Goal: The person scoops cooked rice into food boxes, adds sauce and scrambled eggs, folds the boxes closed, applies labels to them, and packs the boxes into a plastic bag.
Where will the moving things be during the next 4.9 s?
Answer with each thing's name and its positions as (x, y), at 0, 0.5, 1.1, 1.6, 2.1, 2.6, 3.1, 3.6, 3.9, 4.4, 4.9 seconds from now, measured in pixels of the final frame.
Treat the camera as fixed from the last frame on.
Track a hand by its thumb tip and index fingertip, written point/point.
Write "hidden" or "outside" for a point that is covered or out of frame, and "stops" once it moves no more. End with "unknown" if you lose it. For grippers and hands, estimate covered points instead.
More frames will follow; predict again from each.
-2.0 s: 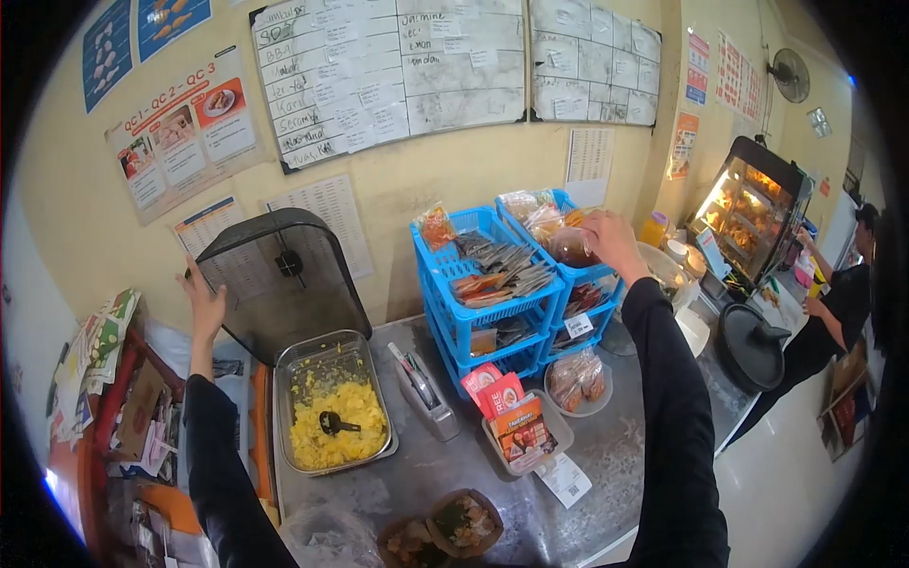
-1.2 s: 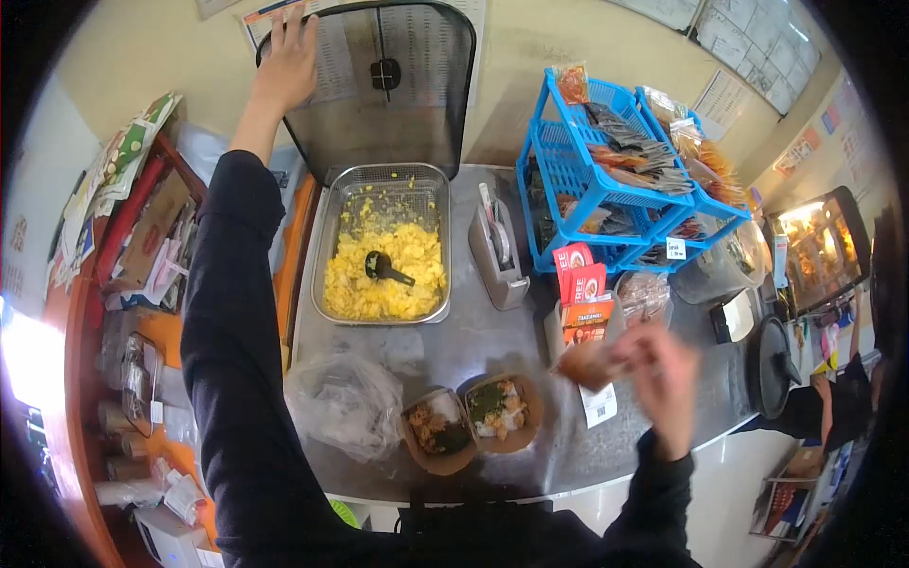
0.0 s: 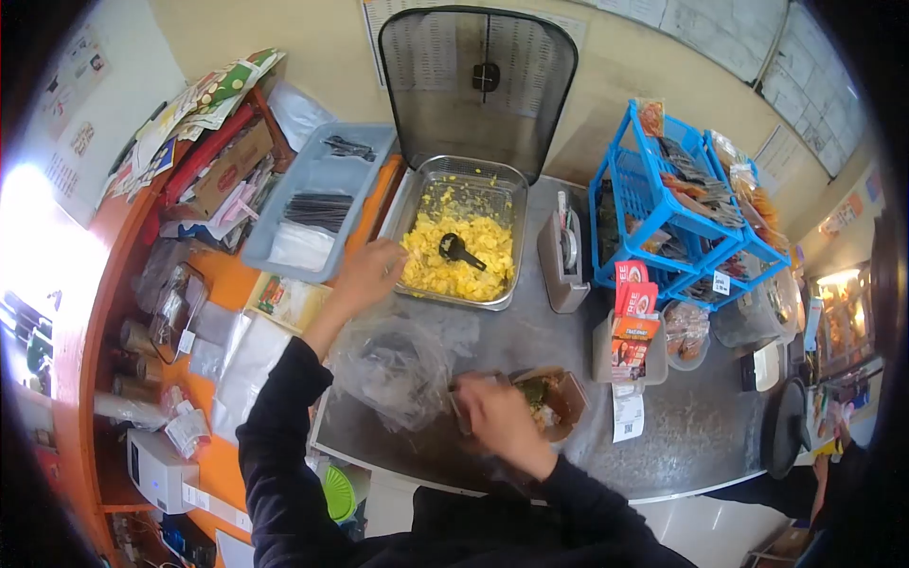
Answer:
black scoop: (456, 250) (446, 231) (402, 270) (439, 262) (451, 257) (492, 356) (492, 389) (463, 294) (413, 252) stops
left hand: (401, 259)/(402, 256) (387, 269)/(390, 256) (387, 269)/(388, 257) (385, 267)/(389, 260) (388, 274)/(382, 261) (378, 288)/(374, 272) (378, 290)/(373, 273) (382, 277)/(383, 265) (393, 275)/(389, 259) stops
right hand: (470, 394)/(466, 386) (453, 239)/(458, 231) (407, 273)/(403, 273) (449, 255)/(447, 256) (461, 254)/(459, 256) (516, 368)/(515, 360) (513, 425)/(501, 405) (480, 298)/(476, 289) (415, 272)/(414, 265) (430, 257)/(421, 256) (430, 269)/(423, 261)

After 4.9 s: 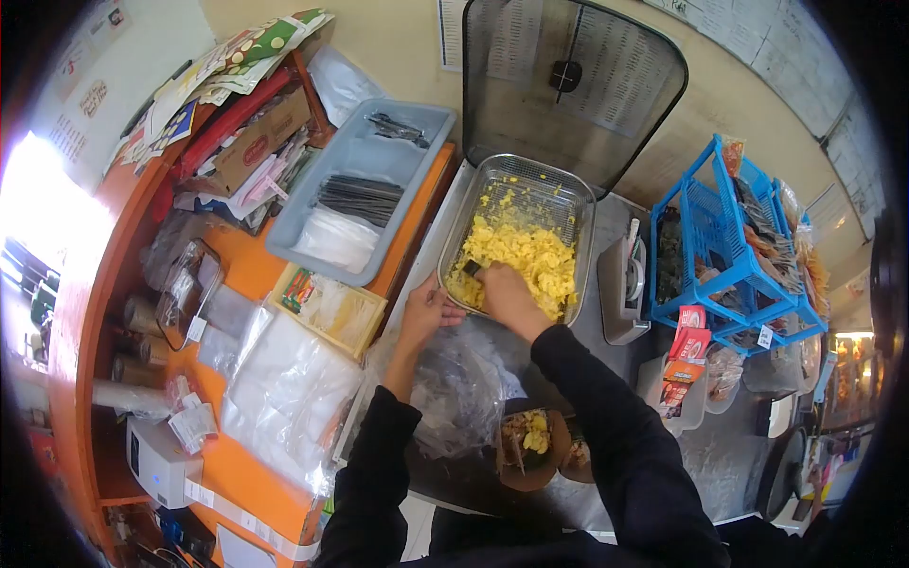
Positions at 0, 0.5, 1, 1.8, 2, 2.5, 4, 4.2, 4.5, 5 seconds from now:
black mesh food cover: (567, 88) (567, 88) (567, 88) (567, 88) (567, 88) (567, 88) (516, 199) (529, 197) (521, 233) (521, 243)
black scoop: (470, 270) (462, 281) (503, 271) (598, 465) (612, 457) (619, 461) (587, 309) (547, 312) (584, 308) (584, 308)
left hand: (443, 289)/(445, 267) (440, 284)/(452, 273) (434, 292)/(437, 269) (453, 275)/(452, 238) (487, 232)/(492, 194) (531, 84)/(553, 48) (491, 304)/(499, 297) (511, 313)/(523, 302) (498, 353)/(504, 349) (504, 366)/(503, 361)
right hand: (490, 287)/(483, 276) (472, 273)/(464, 268) (531, 277)/(519, 269) (606, 497)/(603, 477) (620, 483)/(619, 466) (636, 472)/(634, 457) (607, 353)/(600, 323) (571, 349)/(562, 326) (598, 390)/(592, 365) (655, 408)/(647, 395)

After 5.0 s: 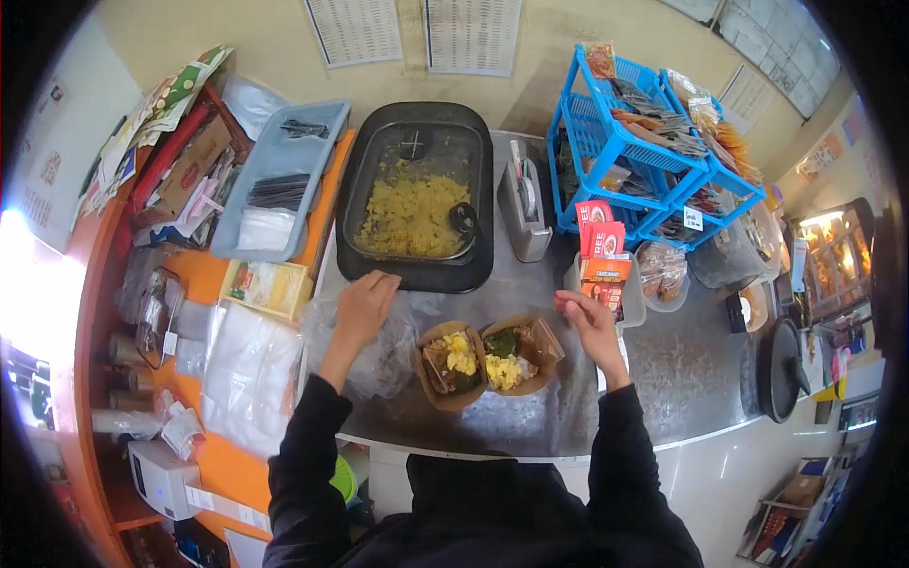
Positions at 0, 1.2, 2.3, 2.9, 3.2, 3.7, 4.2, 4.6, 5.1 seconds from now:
brown paper food box: (518, 356) (558, 405) (551, 411) (550, 427) (555, 444) (557, 453) (546, 453) stops
clear packet of brown sauce: (541, 341) (590, 403) hidden hidden hidden hidden hidden hidden hidden
left hand: (395, 286)/(394, 283) (564, 444)/(522, 417) (554, 452)/(552, 425) (544, 445)/(547, 428) (559, 442)/(561, 424) (559, 454)/(555, 435) (548, 452)/(540, 445) stops
right hand: (569, 302)/(558, 293) (593, 402)/(600, 397) (570, 442)/(576, 416) (568, 420)/(572, 410) (571, 434)/(570, 423) (574, 443)/(574, 438) (558, 442)/(561, 430) (554, 439)/(558, 425) (552, 439)/(556, 422)

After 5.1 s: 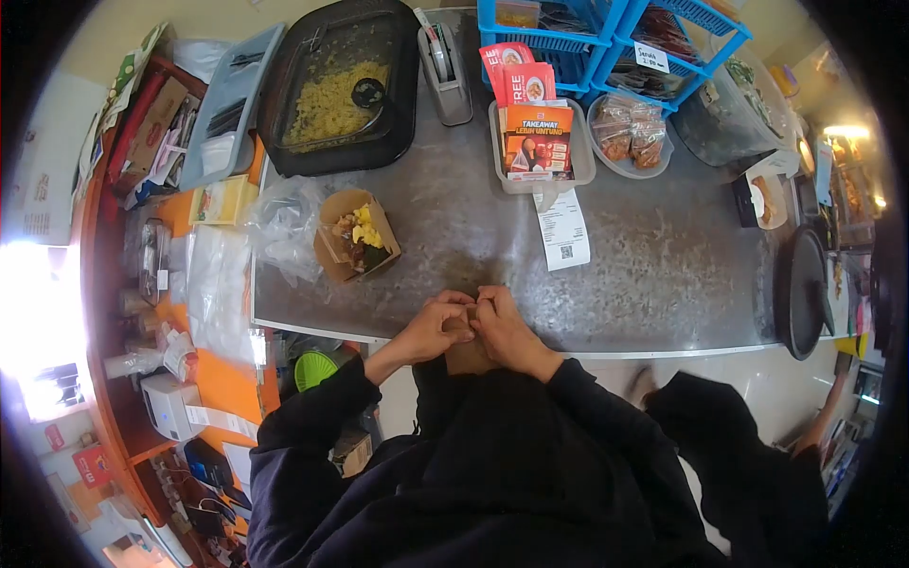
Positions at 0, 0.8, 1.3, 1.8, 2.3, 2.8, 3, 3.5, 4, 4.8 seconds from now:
brown paper food box: (470, 341) (465, 317) (455, 236) stops
brown paper food box: (357, 236) (357, 236) (357, 237) (368, 303) (354, 303) (357, 303) (355, 301) (364, 302) (373, 326) (369, 333)
left hand: (471, 339)/(466, 331) (458, 320)/(445, 284) (350, 284)/(311, 252) (346, 343)/(313, 308) (341, 323)/(348, 294) (353, 315)/(354, 291) (353, 308)/(325, 280) (354, 312)/(349, 289) (357, 345)/(357, 317) (361, 331)/(365, 324)
right hand: (476, 325)/(479, 304) (489, 287)/(495, 269) (382, 269)/(388, 210) (392, 329)/(396, 269) (368, 330)/(371, 281) (360, 333)/(353, 292) (366, 327)/(358, 297) (366, 311)/(362, 294) (377, 323)/(380, 307) (370, 335)/(373, 318)

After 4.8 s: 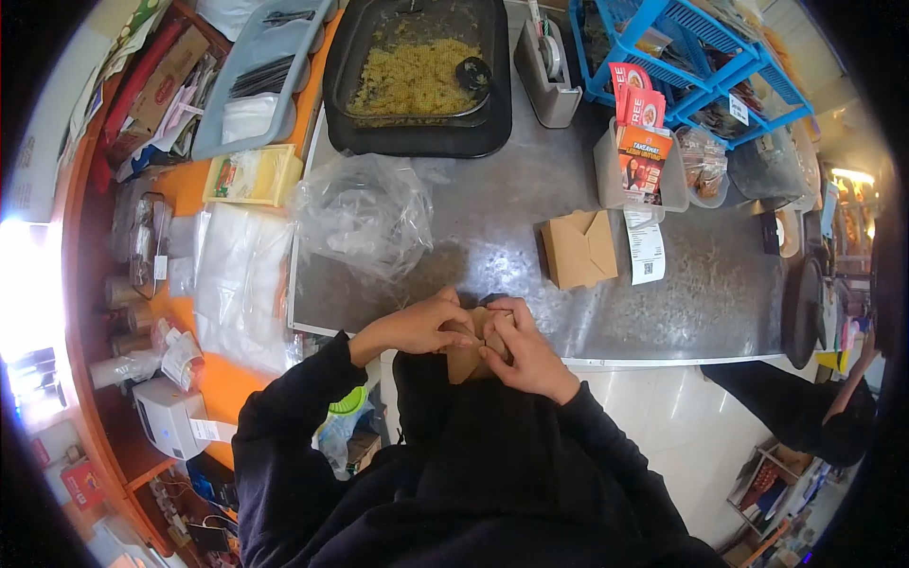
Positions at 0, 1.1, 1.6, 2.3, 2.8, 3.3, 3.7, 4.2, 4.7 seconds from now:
brown paper food box: (473, 346) (480, 345) (489, 341) (493, 358) (491, 356) (494, 355) (491, 356) (490, 356) (489, 306)
left hand: (469, 346)/(466, 336) (476, 341)/(477, 323) (482, 332)/(480, 298) (480, 348)/(474, 339) (477, 339)/(476, 339) (476, 343)/(480, 336) (476, 340)/(478, 329) (475, 353)/(482, 335) (504, 344)/(507, 288)
right hand: (485, 351)/(492, 332) (486, 348)/(491, 322) (497, 350)/(506, 331) (498, 358)/(504, 343) (494, 349)/(504, 347) (501, 346)/(509, 338) (500, 344)/(510, 341) (507, 338)/(510, 326) (535, 300)/(535, 297)

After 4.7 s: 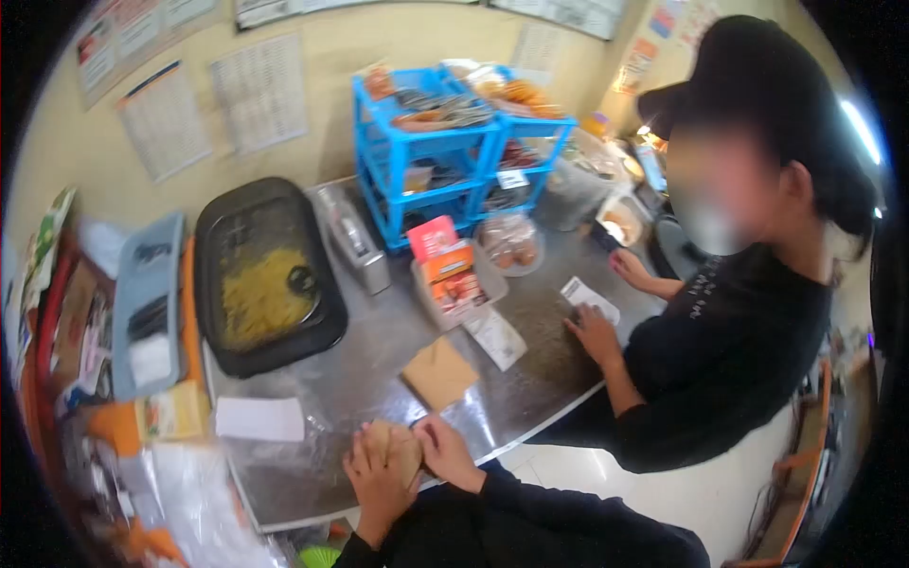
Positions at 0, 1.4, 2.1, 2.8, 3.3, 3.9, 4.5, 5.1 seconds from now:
brown paper food box: (393, 450) (387, 399) stops
white label sticker: hidden hidden outside outside outside outside outside (303, 544)
white label sticker: hidden hidden outside outside outside outside outside (384, 444)
left hand: (421, 470)/(396, 432) outside outside outside outside outside outside (318, 557)/(303, 547)
right hand: (421, 430)/(420, 427) outside outside outside outside outside outside (395, 440)/(445, 391)

